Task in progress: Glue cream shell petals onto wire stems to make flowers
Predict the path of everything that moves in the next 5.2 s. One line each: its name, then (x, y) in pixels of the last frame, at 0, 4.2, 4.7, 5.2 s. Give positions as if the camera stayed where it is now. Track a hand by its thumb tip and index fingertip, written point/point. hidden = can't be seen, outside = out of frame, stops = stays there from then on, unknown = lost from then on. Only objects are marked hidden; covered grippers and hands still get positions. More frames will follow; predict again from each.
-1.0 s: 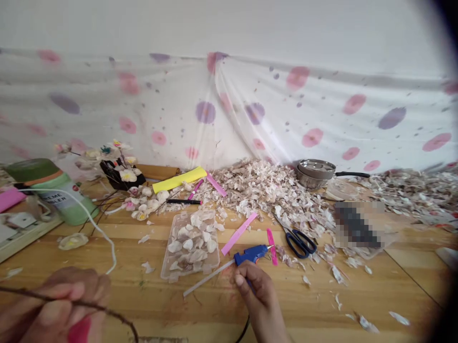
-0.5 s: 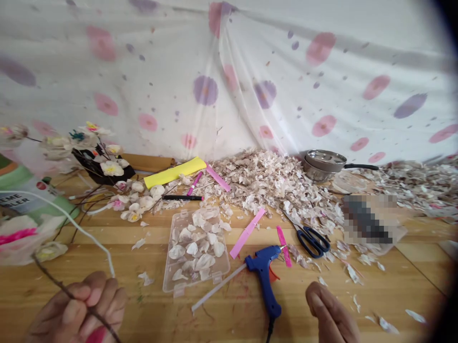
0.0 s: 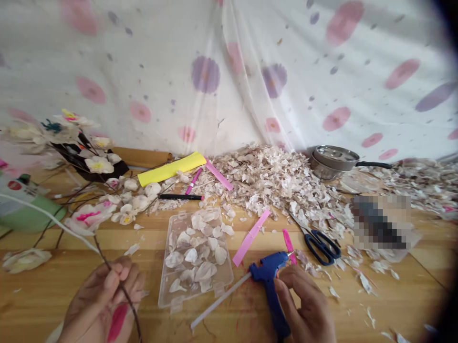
right hand: (276, 280)/(276, 297) (220, 265)/(221, 264) (220, 269)/(220, 263) (208, 252)/(207, 254)

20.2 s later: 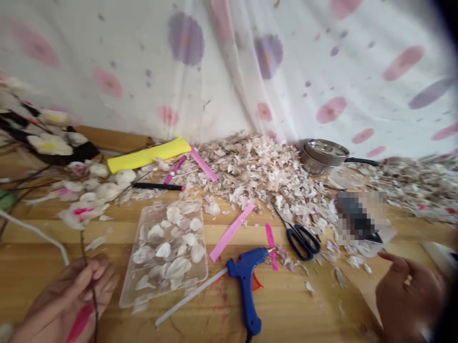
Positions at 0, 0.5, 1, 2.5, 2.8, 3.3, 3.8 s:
wire stem with cream and pink flower: hidden (83, 264) (80, 266) (72, 277) (69, 282) stops

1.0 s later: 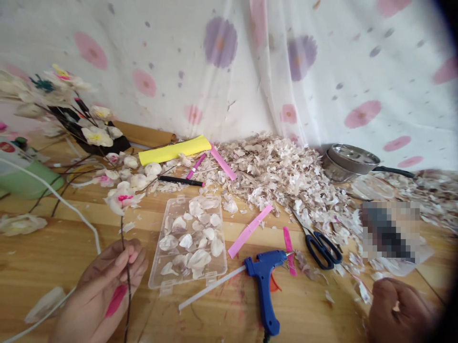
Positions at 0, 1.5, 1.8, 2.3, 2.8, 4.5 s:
wire stem with cream and pink flower: (124, 245) (121, 253) (119, 257) (120, 256) (121, 257) (112, 244)
left hand: (134, 252)/(129, 256) (128, 263)/(131, 259) (127, 263)/(130, 257) (127, 262)/(131, 259) (126, 260)/(131, 260) (114, 263)/(120, 269)
right hand: (382, 284)/(375, 290) (205, 244)/(206, 253) (209, 252)/(211, 263) (203, 276)/(200, 281) (185, 267)/(189, 269) (201, 228)/(192, 219)

